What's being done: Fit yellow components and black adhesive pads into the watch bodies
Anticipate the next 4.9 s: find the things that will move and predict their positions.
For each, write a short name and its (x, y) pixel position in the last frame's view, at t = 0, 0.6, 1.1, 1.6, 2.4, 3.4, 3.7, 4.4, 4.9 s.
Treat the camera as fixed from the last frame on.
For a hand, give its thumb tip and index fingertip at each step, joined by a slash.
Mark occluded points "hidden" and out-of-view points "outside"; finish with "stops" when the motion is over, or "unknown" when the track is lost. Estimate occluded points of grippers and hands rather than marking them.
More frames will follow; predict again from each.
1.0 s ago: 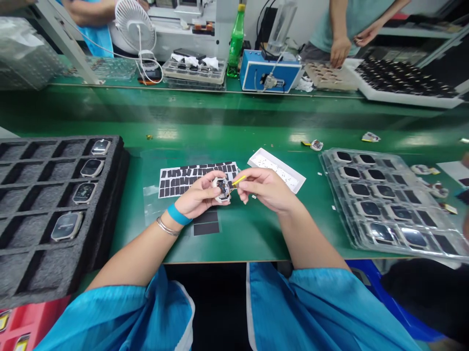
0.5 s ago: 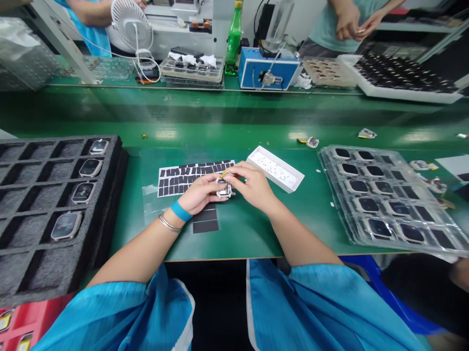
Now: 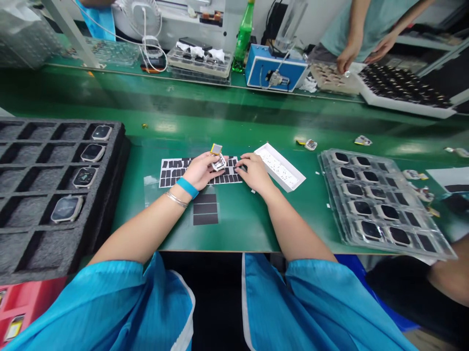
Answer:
silver watch body with yellow battery: (218, 163) (225, 156) (229, 165) (229, 172) (229, 171) (230, 165) (232, 163) (47, 245) (55, 247)
left hand: (221, 157)/(221, 154) (226, 150)/(224, 149) (232, 159)/(231, 157) (234, 166)/(236, 163) (235, 166)/(236, 162) (237, 167)/(237, 157) (238, 167)/(237, 159) (78, 231)/(50, 226) (172, 201)/(169, 181)
right hand: (238, 168)/(236, 168) (237, 167)/(237, 170) (238, 165)/(243, 167) (231, 171)/(238, 165) (232, 168)/(240, 156) (229, 172)/(230, 155) (227, 172)/(232, 155) (228, 169)/(230, 160) (316, 112)/(305, 123)

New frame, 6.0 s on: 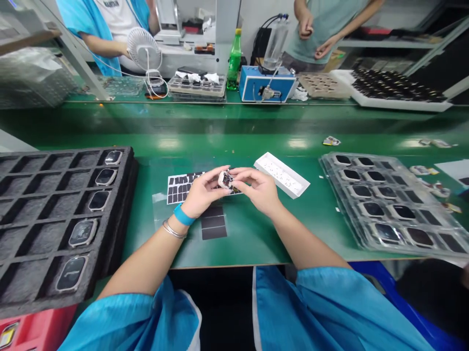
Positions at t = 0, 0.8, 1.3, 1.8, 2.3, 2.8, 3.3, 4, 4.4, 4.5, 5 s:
silver watch body with yellow battery: (226, 180) (225, 183) (224, 180) (226, 183) (224, 189) (215, 179) (233, 193) (225, 169) (220, 174) (220, 174) (229, 180)
left hand: (232, 192)/(229, 167) (233, 194)/(228, 173) (232, 194)/(223, 169) (231, 192)/(222, 173) (222, 190)/(224, 177) (214, 182)/(217, 169) (231, 193)/(234, 184) (224, 165)/(223, 162) (222, 168)/(221, 165) (222, 168)/(220, 165) (232, 175)/(232, 168)
right hand: (230, 184)/(233, 182) (232, 187)/(225, 191) (234, 184)/(230, 184) (243, 177)/(238, 181) (251, 171)/(247, 165) (240, 186)/(243, 184) (236, 182)/(234, 179) (239, 176)/(236, 178) (232, 180)/(231, 181) (231, 179)/(231, 182) (236, 179)/(239, 180)

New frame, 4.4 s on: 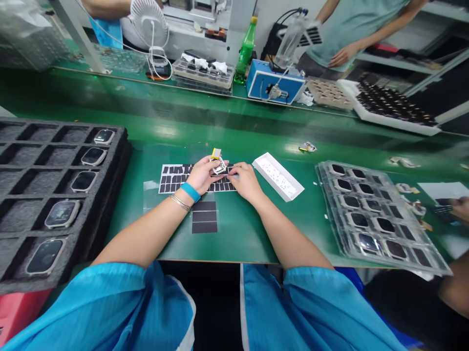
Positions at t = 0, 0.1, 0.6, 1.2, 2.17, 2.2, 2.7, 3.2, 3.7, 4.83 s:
silver watch body with yellow battery: (218, 167) (219, 166) (226, 174) (226, 178) (230, 179) (229, 178) (225, 175) (228, 172) (231, 181) (78, 199)
left hand: (221, 161)/(219, 158) (220, 161)/(219, 158) (230, 169)/(230, 163) (232, 174)/(235, 169) (230, 177)/(237, 170) (231, 177)/(238, 170) (227, 169)/(232, 165) (238, 174)/(237, 166) (236, 185)/(230, 155) (58, 223)/(21, 191)
right hand: (228, 175)/(228, 176) (228, 174)/(228, 177) (234, 174)/(237, 176) (230, 178)/(234, 175) (235, 170)/(234, 172) (235, 170)/(234, 172) (230, 175)/(226, 177) (228, 176)/(229, 165) (233, 177)/(225, 173) (223, 184)/(218, 176)

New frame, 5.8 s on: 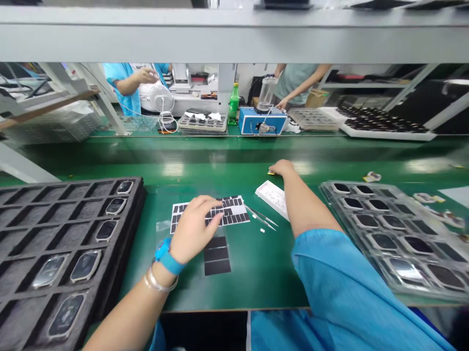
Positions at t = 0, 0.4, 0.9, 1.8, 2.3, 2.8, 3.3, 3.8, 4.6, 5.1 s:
silver watch body with yellow battery: (274, 171) (247, 173) (220, 214) (231, 213) (228, 216) (227, 222) (235, 228) (224, 218) (233, 227) (214, 213)
left hand: (220, 212)/(223, 206) (224, 214)/(221, 195) (226, 218)/(225, 200) (232, 222)/(221, 204) (223, 216)/(225, 201) (227, 222)/(226, 205) (230, 224)/(234, 212) (222, 215)/(221, 201) (230, 225)/(238, 214) (211, 202)/(213, 198)
right hand: (268, 170)/(271, 170) (247, 175)/(245, 169) (232, 213)/(232, 211) (230, 216)/(227, 220) (283, 192)/(279, 193) (229, 214)/(236, 216) (231, 214)/(228, 213) (240, 213)/(240, 208) (234, 216)/(228, 208) (234, 207)/(231, 209)

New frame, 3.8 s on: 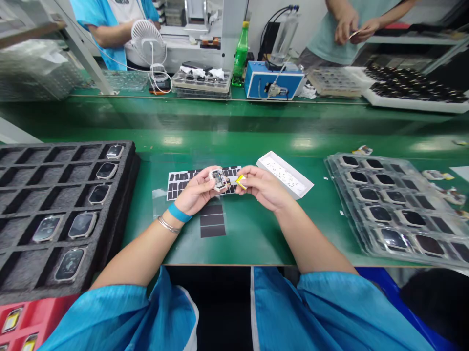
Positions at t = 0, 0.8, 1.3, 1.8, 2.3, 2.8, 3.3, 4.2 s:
silver watch body with yellow battery: (218, 179) (229, 192) (208, 176) (213, 173) (214, 174) (220, 191) stops
small black adhesive pad: hidden hidden hidden hidden (231, 179) (222, 188) hidden hidden
left hand: (218, 182)/(218, 169) (227, 194)/(235, 184) (208, 171)/(210, 167) (214, 166)/(214, 163) (215, 168)/(215, 164) (227, 184)/(230, 179) stops
right hand: (237, 181)/(238, 176) (231, 184)/(225, 176) (232, 178)/(229, 180) (228, 179)/(226, 180) (235, 175)/(234, 178) (222, 188)/(231, 183) (223, 189)/(226, 191) (224, 182)/(221, 185)

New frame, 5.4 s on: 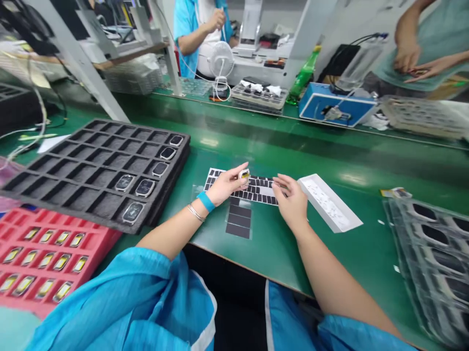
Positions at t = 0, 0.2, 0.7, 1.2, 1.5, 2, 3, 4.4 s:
silver watch body with yellow battery: (244, 175) (220, 187) (136, 160) (139, 164) stops
silver watch body with yellow battery: (399, 192) (399, 192) (399, 192) (399, 192) (399, 192) (380, 187) (264, 186) (265, 189)
left hand: (247, 182)/(249, 164) (229, 197)/(225, 173) (150, 161)/(140, 160) (225, 186)/(228, 168) (259, 198)/(259, 180) (244, 200)/(251, 188) (267, 196)/(270, 178) (269, 199)/(265, 180)
right hand: (272, 185)/(275, 175) (261, 193)/(260, 185) (257, 195)/(256, 188) (258, 191)/(257, 185) (321, 166)/(319, 158) (366, 172)/(377, 175) (273, 190)/(273, 191) (279, 188)/(277, 188)

